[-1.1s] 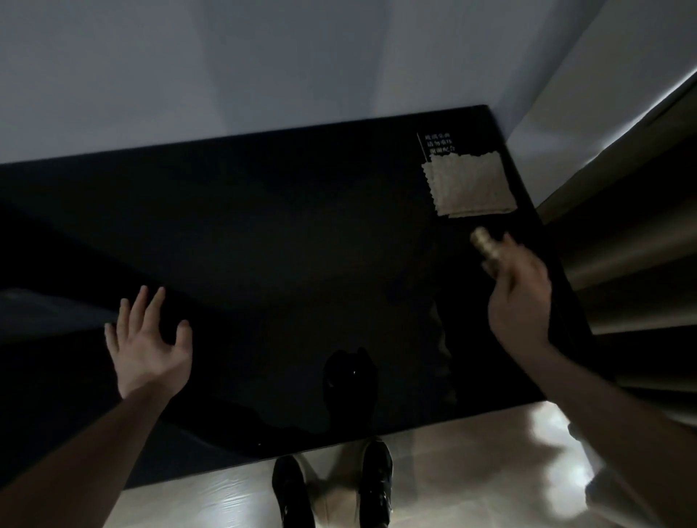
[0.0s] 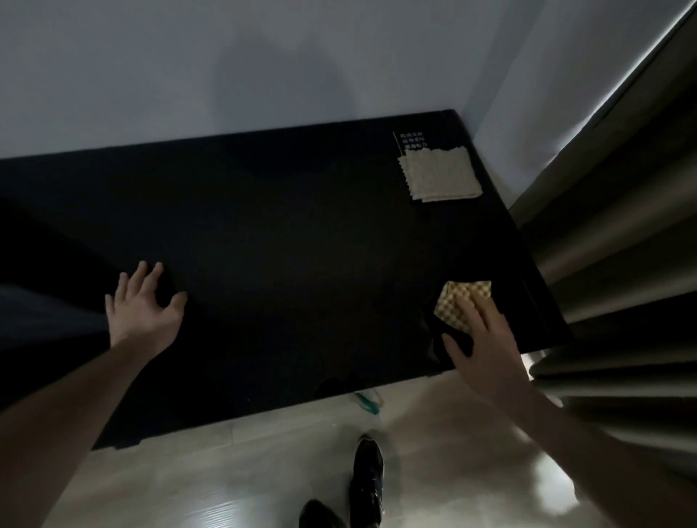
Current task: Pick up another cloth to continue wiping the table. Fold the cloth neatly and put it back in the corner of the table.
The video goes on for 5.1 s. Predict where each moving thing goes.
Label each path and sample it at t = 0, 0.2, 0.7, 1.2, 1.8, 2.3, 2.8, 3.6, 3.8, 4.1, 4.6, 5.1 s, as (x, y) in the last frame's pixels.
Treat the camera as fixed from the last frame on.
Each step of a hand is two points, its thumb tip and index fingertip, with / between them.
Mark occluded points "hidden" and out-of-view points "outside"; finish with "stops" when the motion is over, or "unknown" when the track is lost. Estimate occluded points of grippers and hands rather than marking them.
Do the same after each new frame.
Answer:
yellow checkered cloth: (462, 304) (455, 296) (249, 401) (488, 287) (456, 340) (374, 327) (413, 299) (270, 355) (268, 350) (267, 321) (328, 236) (445, 174)
left hand: (180, 294)/(157, 269) (211, 336)/(198, 299) (189, 416)/(179, 366) (209, 424)/(187, 348) (207, 421)/(193, 344) (209, 420)/(191, 344) (205, 422)/(189, 344) (177, 422)/(190, 345) (164, 404)/(189, 354) (189, 363)/(205, 336) (303, 234)/(307, 235) (423, 163)/(422, 165)
right hand: (449, 335)/(460, 299) (445, 320)/(449, 293) (288, 429)/(242, 392) (512, 334)/(483, 287) (454, 382)/(443, 346) (396, 352)/(368, 324) (399, 340)/(403, 306) (283, 359)/(313, 329) (273, 360)/(301, 330) (267, 328)/(282, 320) (330, 241)/(338, 229) (462, 176)/(465, 170)

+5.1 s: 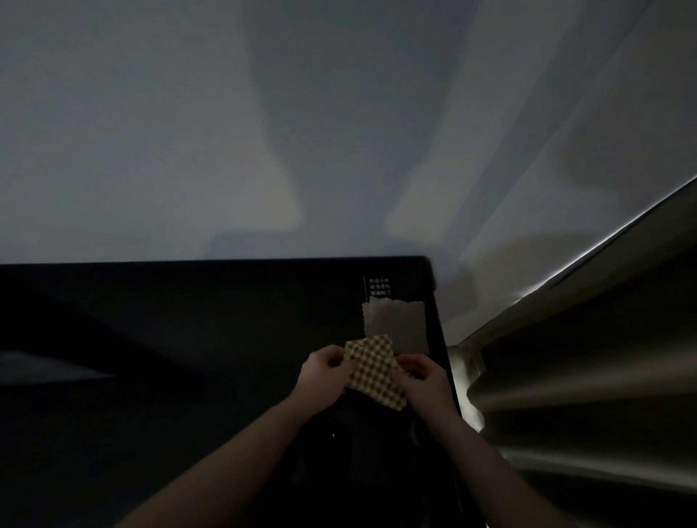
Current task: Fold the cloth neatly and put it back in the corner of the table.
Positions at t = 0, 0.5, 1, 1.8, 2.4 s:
yellow checkered cloth: (375, 370) (400, 296) (395, 269) stops
left hand: (356, 360)/(357, 359) (380, 296)/(377, 299) (387, 306)/(381, 280) (385, 342)/(379, 312) (388, 349)/(388, 320)
right hand: (390, 372)/(394, 366) (411, 291)/(415, 286) (399, 305)/(400, 287) (412, 341)/(423, 316) (425, 337)/(423, 313)

